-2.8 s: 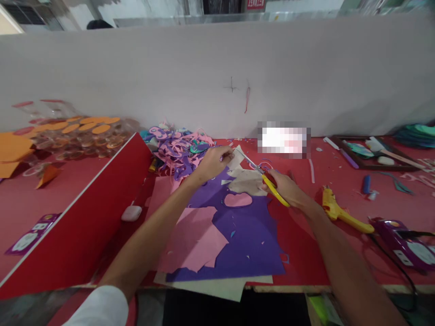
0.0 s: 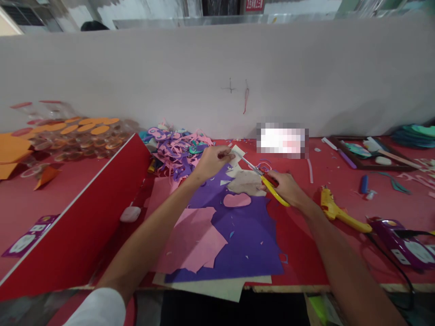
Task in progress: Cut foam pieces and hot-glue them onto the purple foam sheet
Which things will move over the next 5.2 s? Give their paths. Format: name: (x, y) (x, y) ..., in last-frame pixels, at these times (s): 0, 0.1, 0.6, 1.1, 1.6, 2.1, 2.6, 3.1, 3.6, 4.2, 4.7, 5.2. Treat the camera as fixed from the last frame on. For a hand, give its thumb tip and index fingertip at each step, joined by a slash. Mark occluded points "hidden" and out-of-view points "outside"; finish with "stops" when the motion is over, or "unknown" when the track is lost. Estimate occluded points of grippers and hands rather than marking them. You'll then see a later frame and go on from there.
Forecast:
scissors with yellow and red handles: (261, 174) (261, 174) (262, 172) (261, 172) (258, 173) (257, 173) (257, 173) (258, 171) (251, 177) stops
larger beige foam square: (236, 154) (236, 154) (224, 162) hidden hidden hidden hidden hidden hidden hidden hidden hidden
left hand: (233, 156)/(225, 162) (233, 156)/(224, 162) (220, 161)/(220, 165) (227, 176)/(224, 174) (231, 150)/(228, 149) (240, 153)/(230, 152) (239, 153)/(230, 152) (231, 152)/(233, 150) (236, 141)/(233, 152) (239, 148)/(237, 157) stops
right hand: (259, 185)/(267, 185) (259, 184)/(267, 185) (259, 182)/(271, 185) (257, 182)/(267, 184) (255, 185)/(262, 184) (254, 186)/(262, 184) (254, 186)/(261, 185) (252, 182)/(262, 184) (248, 188)/(251, 193) stops

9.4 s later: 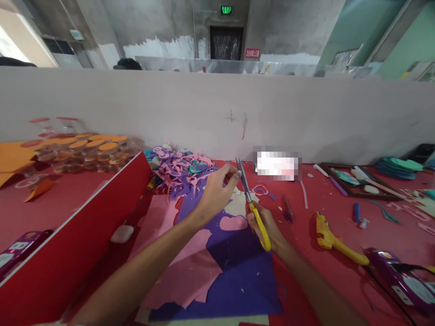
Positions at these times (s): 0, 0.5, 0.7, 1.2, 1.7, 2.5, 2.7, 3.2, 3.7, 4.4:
tiny rounded beige foam piece: (239, 174) (237, 173) (237, 172) (236, 171) (235, 170) (233, 170) (233, 169) (232, 168) (231, 167) (236, 169)
left hand: (237, 175)/(237, 181) (236, 172)/(236, 178) (238, 173)/(236, 181) (236, 172)/(234, 180) (234, 171)/(234, 178) (235, 169)/(232, 178) (233, 170)/(232, 178) (231, 169)/(231, 176) (229, 168)/(229, 174) (233, 169)/(230, 177)

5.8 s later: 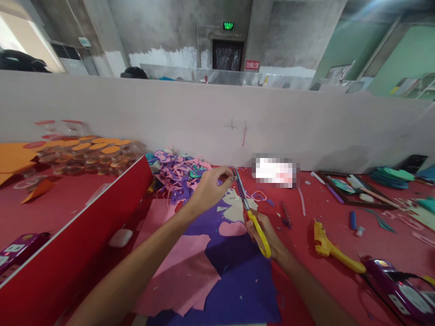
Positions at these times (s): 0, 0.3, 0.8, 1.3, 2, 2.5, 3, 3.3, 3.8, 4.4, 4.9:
scissors with yellow and red handles: (247, 207) (247, 207) (252, 203) (251, 204) (247, 206) (247, 206) (247, 206) (247, 206) (250, 203) (254, 201) (253, 200)
left hand: (231, 179)/(234, 182) (232, 177)/(233, 182) (229, 181)/(228, 183) (235, 177)/(230, 181) (235, 175)/(233, 173) (234, 176)/(233, 174) (234, 177)/(232, 173) (234, 177)/(232, 173) (232, 177)/(234, 174) (235, 178)/(240, 175) (236, 176)/(237, 178)
right hand: (249, 220)/(247, 226) (245, 220)/(249, 227) (251, 215)/(250, 225) (250, 216)/(249, 225) (248, 219)/(244, 224) (247, 219)/(247, 226) (247, 219)/(247, 225) (247, 218)/(248, 226) (248, 215)/(251, 224) (253, 212)/(252, 225) (252, 212)/(252, 225)

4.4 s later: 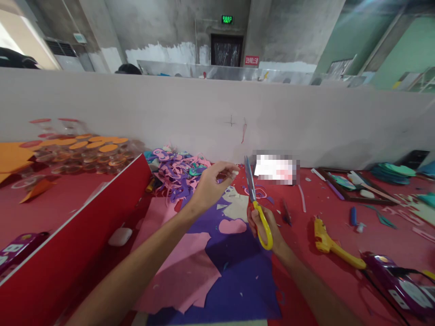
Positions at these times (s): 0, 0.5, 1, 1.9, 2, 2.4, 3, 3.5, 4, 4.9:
scissors with yellow and red handles: (254, 198) (253, 198) (253, 198) (254, 197) (253, 196) (254, 196) (258, 195) (253, 197) (255, 211) (256, 210)
tiny rounded beige foam piece: (236, 172) (233, 171) (219, 187) (202, 204) (201, 205) (201, 206) (202, 205) (200, 204) hidden hidden
left hand: (234, 175)/(239, 173) (235, 173)/(237, 176) (219, 190)/(220, 192) (199, 204)/(202, 206) (199, 202)/(203, 201) (194, 196)/(199, 196) (200, 207)/(201, 205) (199, 203)/(200, 204) (198, 193)/(200, 194) (213, 203)/(214, 206)
right hand: (252, 209)/(252, 223) (251, 210)/(252, 223) (250, 209)/(251, 220) (253, 204)/(252, 219) (253, 205)/(252, 219) (255, 204)/(253, 219) (255, 206)/(256, 217) (254, 206)/(261, 204) (270, 210)/(268, 207) (245, 193)/(244, 194)

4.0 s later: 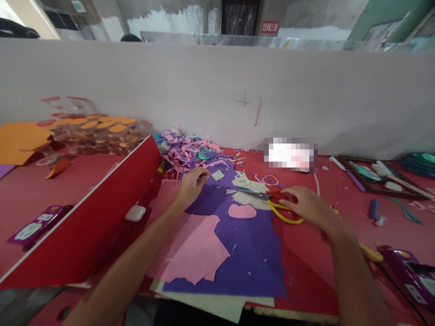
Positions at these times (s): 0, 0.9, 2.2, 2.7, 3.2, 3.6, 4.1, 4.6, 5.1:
small beige foam square: hidden (252, 178) (251, 213) (248, 228) (248, 228) (248, 228) (248, 228) (248, 228) hidden
left hand: (207, 176)/(209, 177) (222, 187)/(223, 190) (248, 221)/(248, 221) (221, 186)/(222, 180) (247, 222)/(250, 226) (246, 224)/(248, 227) (246, 229)/(248, 228) (243, 223)/(244, 226) (245, 242)/(248, 236)
right hand: (281, 197)/(279, 194) (255, 178)/(254, 180) (257, 211)/(256, 213) (253, 227)/(253, 230) (257, 214)/(258, 220) (259, 212)/(260, 218) (253, 231)/(253, 227) (254, 227)/(251, 225) (254, 227)/(251, 226)

